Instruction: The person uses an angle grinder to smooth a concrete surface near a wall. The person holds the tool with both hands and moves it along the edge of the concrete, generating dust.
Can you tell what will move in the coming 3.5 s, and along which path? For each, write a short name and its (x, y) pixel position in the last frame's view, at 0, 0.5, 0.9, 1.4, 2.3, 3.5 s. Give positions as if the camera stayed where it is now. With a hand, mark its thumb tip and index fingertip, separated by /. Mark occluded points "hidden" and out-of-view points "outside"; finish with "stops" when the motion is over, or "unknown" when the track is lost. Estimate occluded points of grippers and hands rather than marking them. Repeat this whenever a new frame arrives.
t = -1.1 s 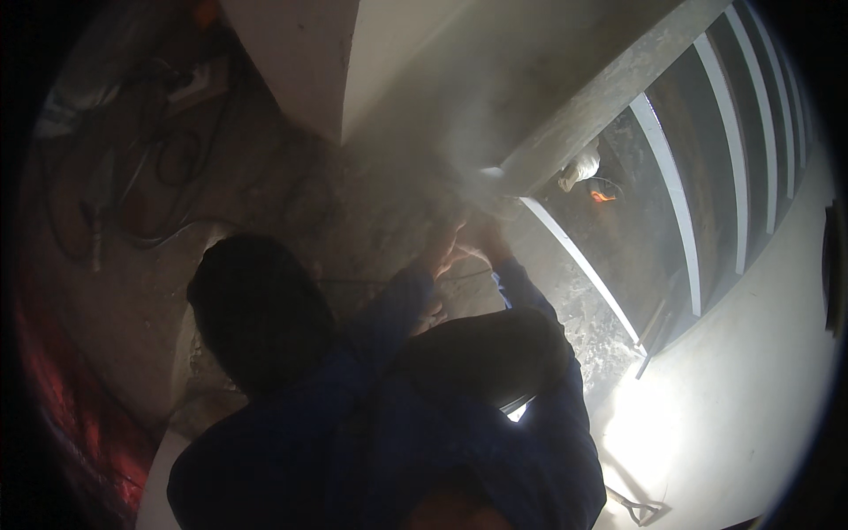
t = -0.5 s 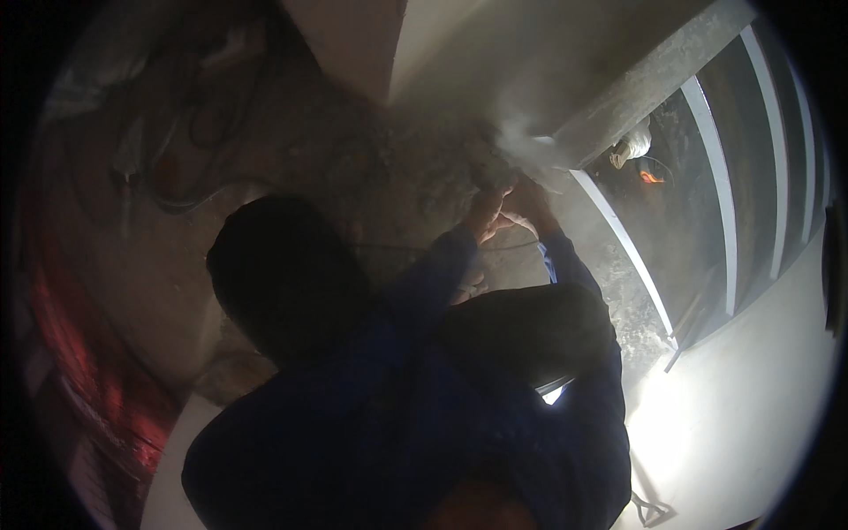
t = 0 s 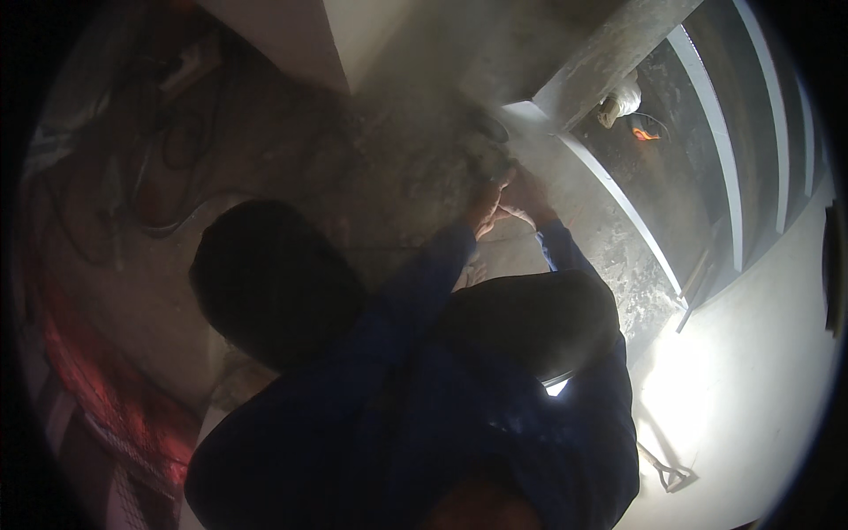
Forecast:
left hand: (513, 169)/(513, 170) (495, 152)/(496, 153) (499, 155)/(500, 155) (504, 164)/(502, 164) (510, 178)/(508, 178) (512, 174)/(504, 162)
right hand: (485, 185)/(499, 160) (477, 169)/(488, 150) (478, 171)/(488, 147) (479, 177)/(491, 153) (490, 192)/(496, 170) (497, 184)/(501, 163)

